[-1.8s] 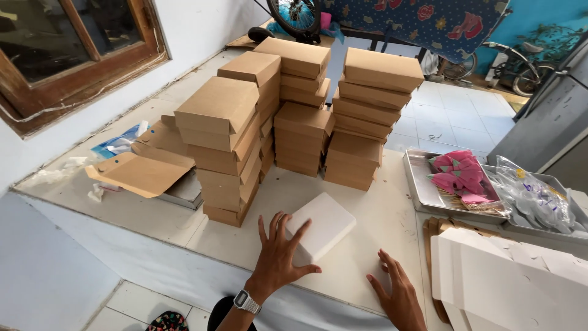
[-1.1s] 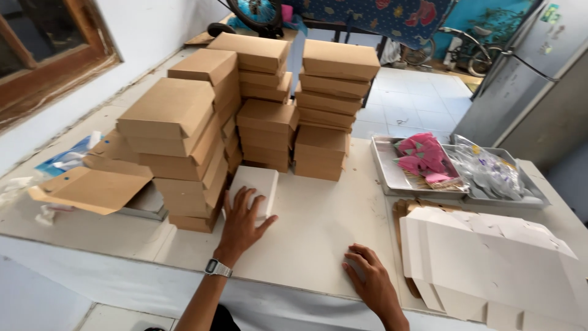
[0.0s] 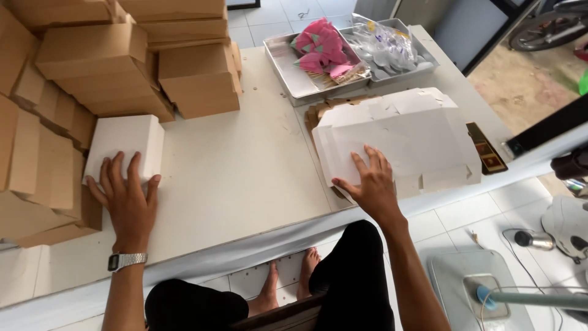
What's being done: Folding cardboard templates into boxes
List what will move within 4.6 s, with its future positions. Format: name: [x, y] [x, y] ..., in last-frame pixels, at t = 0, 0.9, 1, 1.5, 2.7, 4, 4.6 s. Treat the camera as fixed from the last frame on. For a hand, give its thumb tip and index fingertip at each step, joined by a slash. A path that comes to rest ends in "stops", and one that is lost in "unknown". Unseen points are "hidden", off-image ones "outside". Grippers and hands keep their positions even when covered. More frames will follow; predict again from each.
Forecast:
white cardboard box template: [400, 145] [423, 92] [497, 83] [359, 126] [273, 181] [264, 198] [246, 203]
left hand: [157, 174]/[137, 157] [146, 182]/[122, 167] [150, 191]/[135, 179] [213, 187]/[223, 170] [222, 185]/[223, 177] [230, 200]/[224, 178] [242, 209]/[243, 194]
right hand: [334, 181]/[352, 154] [455, 133]/[452, 108] [547, 111]/[546, 83] [462, 119]/[458, 120] [335, 196]/[350, 180] [320, 193]/[326, 199] [305, 206]/[307, 192]

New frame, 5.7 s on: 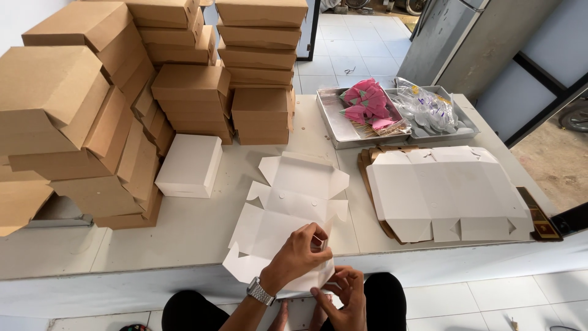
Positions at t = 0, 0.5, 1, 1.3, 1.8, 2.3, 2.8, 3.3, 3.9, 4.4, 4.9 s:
white cardboard box template: [289, 219] [286, 216] [284, 215] [286, 216] [289, 215] [291, 212] [288, 210] [290, 207] [290, 201] [287, 207] [288, 208]
left hand: [330, 251]/[322, 244] [318, 249]/[312, 253] [322, 250]/[318, 250] [307, 249]/[302, 249] [322, 251]/[309, 256] [326, 248]/[325, 247] [321, 265]/[333, 226] [327, 268]/[325, 230] [326, 264]/[323, 235] [326, 261]/[324, 224] [244, 219]/[229, 211]
right hand: [315, 293]/[335, 279] [327, 281]/[333, 250] [326, 272]/[325, 250] [328, 278]/[328, 253] [326, 266]/[325, 252] [326, 248]/[331, 251] [347, 205]/[351, 202] [328, 219]/[336, 224] [333, 211]/[329, 208] [321, 223]/[322, 212] [313, 233]/[322, 212]

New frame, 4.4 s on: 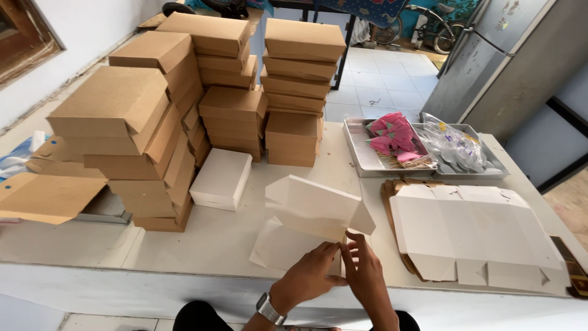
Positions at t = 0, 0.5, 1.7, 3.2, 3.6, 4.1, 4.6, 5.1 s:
left hand: [345, 286]/[345, 249] [269, 234]/[253, 225] [257, 250]/[258, 243] [281, 247]/[271, 247] [267, 244]/[273, 242] [281, 229]/[269, 208] [278, 210]/[278, 213] [281, 216]/[268, 234]
right hand: [342, 247]/[344, 236] [333, 256]/[343, 237] stops

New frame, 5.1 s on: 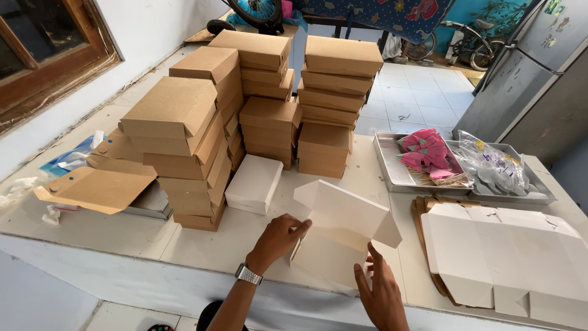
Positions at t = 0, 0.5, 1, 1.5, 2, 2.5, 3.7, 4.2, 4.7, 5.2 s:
white cardboard box template: [338, 237] [337, 238] [335, 245] [337, 244] [331, 244] [326, 252] [325, 255] [326, 251] [327, 252] [333, 246]
left hand: [309, 221]/[295, 238] [306, 227]/[304, 231] [301, 238]/[300, 232] [301, 230]/[293, 208] [305, 227]/[300, 211] [293, 232]/[297, 223] [293, 259]/[292, 233] [296, 245]/[297, 239] [296, 251]/[299, 241] [309, 260]/[302, 234]
right hand: [358, 267]/[367, 245] [361, 260]/[367, 244] [364, 253]/[368, 248] [365, 256]/[386, 242] [368, 255]/[382, 231] [375, 264]/[372, 252] [349, 305]/[362, 251] [350, 282]/[363, 247] [351, 280]/[365, 247] [348, 280]/[370, 241]

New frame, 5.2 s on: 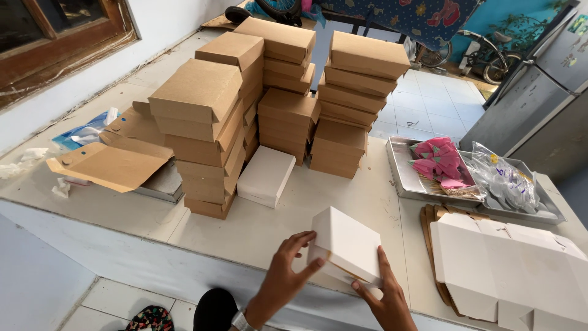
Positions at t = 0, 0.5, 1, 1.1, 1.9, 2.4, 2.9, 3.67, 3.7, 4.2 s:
white cardboard box template: [345, 247] [351, 251] [351, 254] [351, 254] [355, 254] [345, 249] [334, 242] stops
left hand: [323, 259]/[315, 232] [348, 282]/[342, 244] [346, 287]/[344, 253] [346, 286]/[344, 253] [348, 289]/[347, 257] [351, 300]/[332, 249] [313, 256]/[305, 224] [305, 251]/[314, 231] [307, 251]/[314, 231] [310, 251]/[312, 240]
right hand: [356, 282]/[380, 245] [391, 289]/[374, 243] [370, 264]/[376, 234] [373, 264]/[374, 234] [362, 264]/[353, 240] [354, 265]/[360, 227] [363, 271]/[361, 248] [345, 281]/[358, 246] [347, 279]/[358, 248] [353, 276]/[351, 258]

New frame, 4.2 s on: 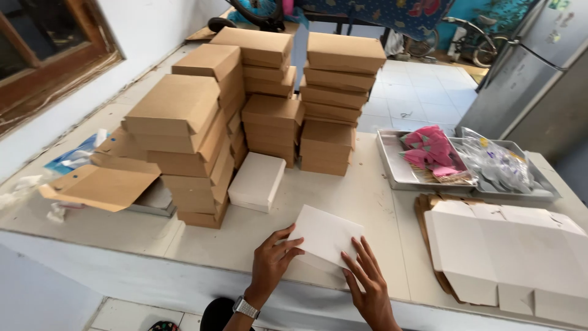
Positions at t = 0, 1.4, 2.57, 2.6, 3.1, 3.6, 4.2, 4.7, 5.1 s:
white cardboard box template: [326, 239] [311, 209] [257, 167] [257, 167] [262, 170] [262, 170] stops
left hand: [302, 252]/[303, 241] [320, 244]/[307, 216] [272, 192]/[264, 173] [271, 193]/[265, 174] [266, 213]/[249, 206] [272, 214]/[258, 205] [265, 215]/[254, 207] [264, 215]/[251, 202] [264, 216]/[249, 199]
right hand: [346, 272]/[341, 254] [359, 255]/[364, 236] [358, 255]/[359, 245] [359, 255]/[359, 245] [360, 254]/[360, 245] [359, 252]/[358, 247] [269, 213]/[284, 179] [263, 210]/[272, 178] [266, 209]/[273, 178]

